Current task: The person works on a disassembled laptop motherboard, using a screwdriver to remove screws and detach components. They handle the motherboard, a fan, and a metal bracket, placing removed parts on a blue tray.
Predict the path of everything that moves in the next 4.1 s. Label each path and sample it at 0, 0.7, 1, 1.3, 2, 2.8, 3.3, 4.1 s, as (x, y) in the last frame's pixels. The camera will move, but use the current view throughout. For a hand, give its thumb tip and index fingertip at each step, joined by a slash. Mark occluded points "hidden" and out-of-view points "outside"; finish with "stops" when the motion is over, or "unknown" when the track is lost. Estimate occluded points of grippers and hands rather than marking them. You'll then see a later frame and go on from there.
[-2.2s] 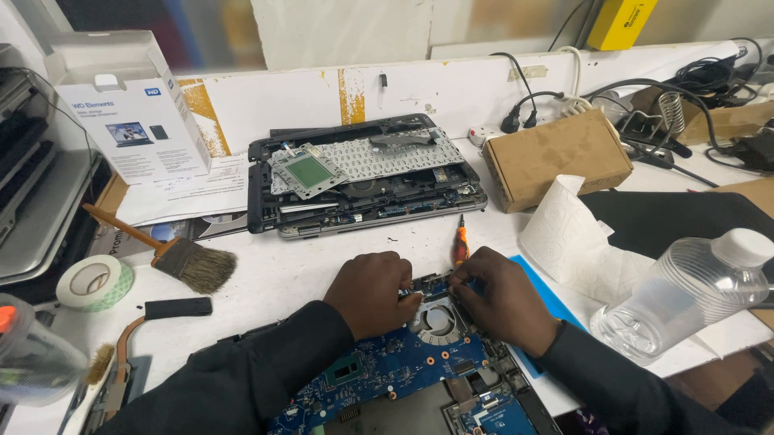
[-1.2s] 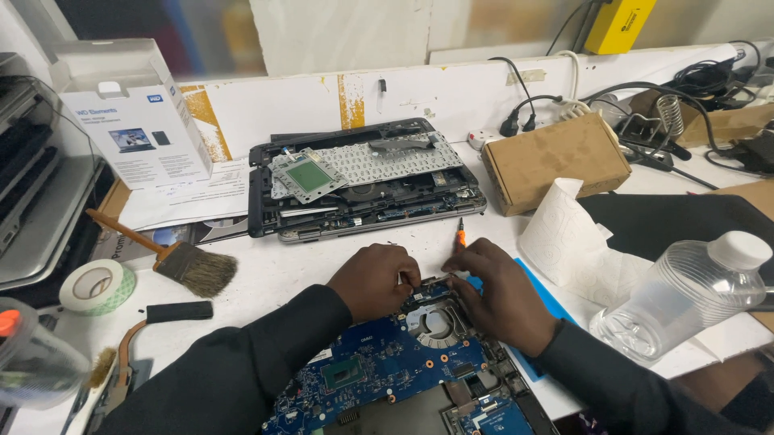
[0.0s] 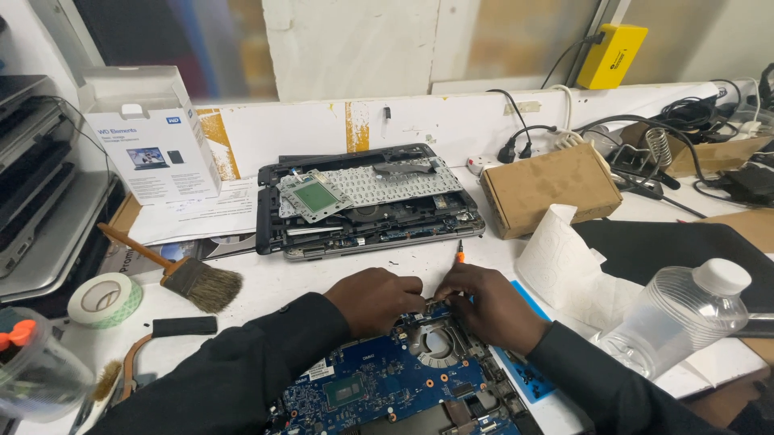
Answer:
left hand: (405, 303)/(418, 310) (417, 313)/(418, 310) (415, 300)/(417, 303) (415, 311)/(409, 298) (413, 310)/(417, 313) (425, 320)/(418, 309) (412, 303)/(421, 303) (419, 303)/(415, 305)
right hand: (452, 297)/(437, 297) (454, 298)/(441, 299) (452, 298)/(441, 296) (463, 317)/(454, 312) (457, 314)/(446, 307) (442, 317)/(443, 320) (442, 325)/(435, 320) (443, 304)/(444, 292)

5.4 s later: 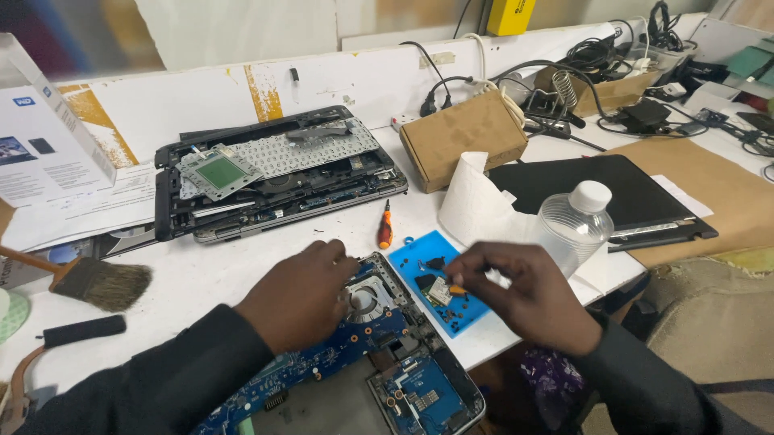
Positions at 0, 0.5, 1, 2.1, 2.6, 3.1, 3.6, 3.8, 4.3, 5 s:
orange and red screwdriver: (385, 228) (384, 238) (382, 201) (548, 304) (551, 318) (545, 312) (543, 311) (545, 313) (494, 288) (413, 308)
left hand: (342, 301)/(353, 272) outside/(379, 406) outside/(356, 381) (394, 310)/(398, 317) (389, 207)/(394, 205) (397, 245)/(400, 251) (403, 250)/(396, 260) (394, 239)/(405, 248) (379, 317)/(384, 307) (362, 349)/(370, 335)
right hand: (450, 276)/(440, 277) (423, 231)/(382, 237) (380, 213)/(380, 197) (544, 313)/(549, 301) (549, 322)/(551, 312) (543, 312)/(548, 299) (543, 312)/(544, 300) (543, 311)/(543, 305) (489, 300)/(504, 269) (409, 322)/(411, 278)

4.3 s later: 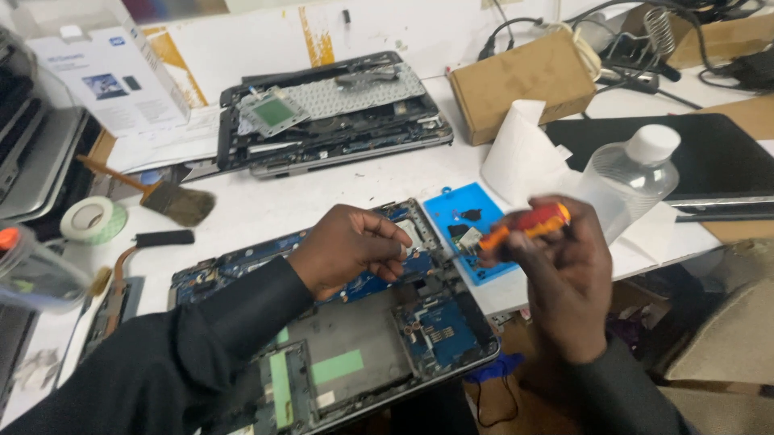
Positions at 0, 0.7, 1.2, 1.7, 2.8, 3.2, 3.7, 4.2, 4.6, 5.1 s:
orange and red screwdriver: (520, 227) (431, 235) (423, 243) hidden (450, 229) (464, 222) (493, 227) (490, 228) (483, 222) (428, 179)
left hand: (404, 248)/(411, 242) (385, 274)/(395, 265) (383, 270)/(393, 261) (376, 276)/(392, 268) (386, 258)/(393, 260) (390, 235)/(389, 249) (406, 215)/(411, 213) (403, 213)/(412, 210) (400, 210)/(412, 204) (337, 281)/(352, 248)
right hand: (513, 237)/(534, 209) (425, 246)/(432, 204) (412, 255)/(422, 220) (405, 285)/(387, 267) (440, 236)/(441, 203) (456, 228)/(459, 196) (489, 231)/(496, 198) (484, 233)/(490, 201) (478, 228)/(484, 192) (420, 184)/(416, 152)

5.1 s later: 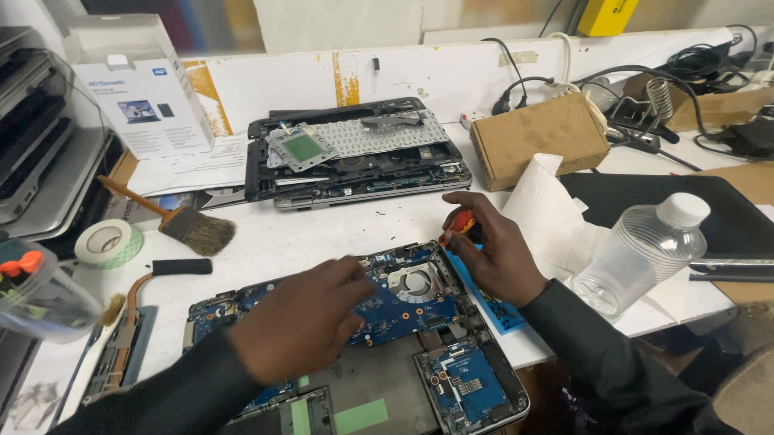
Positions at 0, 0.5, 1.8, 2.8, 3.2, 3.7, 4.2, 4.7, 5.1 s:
orange and red screwdriver: (457, 227) (452, 225) (425, 223) (426, 218) (437, 220) (426, 219) (422, 218) (427, 220) (431, 223)
left hand: (362, 325)/(376, 291) (297, 404)/(303, 345) (331, 428)/(319, 386) outside/(311, 418) outside/(307, 421) outside/(309, 420) outside/(305, 421) outside outside
right hand: (449, 232)/(446, 201) (444, 230)/(440, 198) (430, 213)/(428, 210) (429, 217)/(429, 201) (428, 219)/(451, 206) (432, 219)/(430, 203) (425, 222)/(429, 207) (418, 219)/(434, 205) (429, 232)/(441, 205)

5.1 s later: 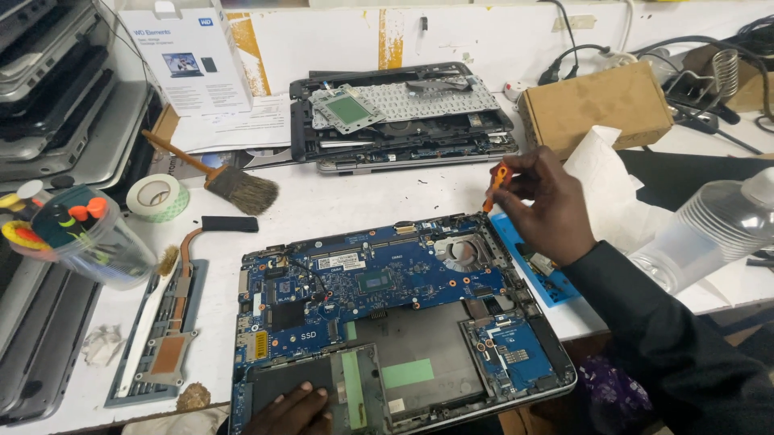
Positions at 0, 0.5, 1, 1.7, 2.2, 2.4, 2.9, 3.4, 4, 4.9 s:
orange and red screwdriver: (496, 187) (523, 190) (484, 291) (492, 304) (520, 310) (521, 323) (484, 246) (344, 103) (380, 79) (517, 422)
metal bracket with green panel: (347, 110) (347, 110) (347, 110) (347, 110) (347, 110) (347, 110) (347, 110) (336, 106) (356, 92) (388, 346)
left hand: (325, 427)/(332, 398) (308, 430)/(307, 387) (297, 433)/(298, 394) outside/(308, 424) outside outside outside/(289, 404) outside/(337, 409) outside/(335, 425) (378, 358)/(376, 311)
right hand: (492, 196)/(509, 169) (524, 204)/(512, 158) (512, 309)/(461, 282) (509, 325)/(462, 281) (529, 328)/(494, 294) (527, 339)/(494, 302) (459, 252)/(452, 230) (328, 125)/(356, 109) (352, 115)/(393, 99) outside/(463, 398)

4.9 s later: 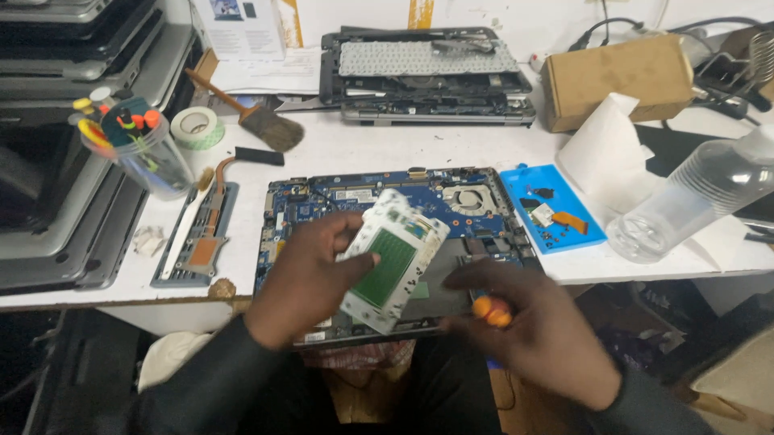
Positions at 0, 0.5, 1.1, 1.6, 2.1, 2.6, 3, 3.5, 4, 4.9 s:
orange and red screwdriver: (491, 312) (535, 244) (478, 227) (477, 227) (481, 221) (479, 227) (482, 228) (523, 187) (525, 195) (503, 213)
metal bracket with green panel: (389, 262) (426, 282) (423, 283) (421, 282) (421, 276) (418, 283) (416, 283) (444, 231) (448, 247) (434, 275)
left hand: (379, 255)/(381, 223) (423, 264)/(435, 240) (412, 261)/(424, 246) (394, 255)/(411, 243) (388, 249)/(400, 231) (366, 249)/(393, 240) (350, 261)/(377, 224) (331, 223)/(340, 172) (326, 273)/(334, 221) (364, 288)/(368, 226)
right hand: (448, 323)/(448, 292) (491, 257)/(478, 234) (458, 247)/(449, 247) (457, 246)/(448, 248) (455, 247)/(450, 245) (452, 255)/(443, 252) (454, 255)/(446, 256) (485, 219)/(478, 210) (488, 228)/(482, 218) (471, 242)/(464, 239)

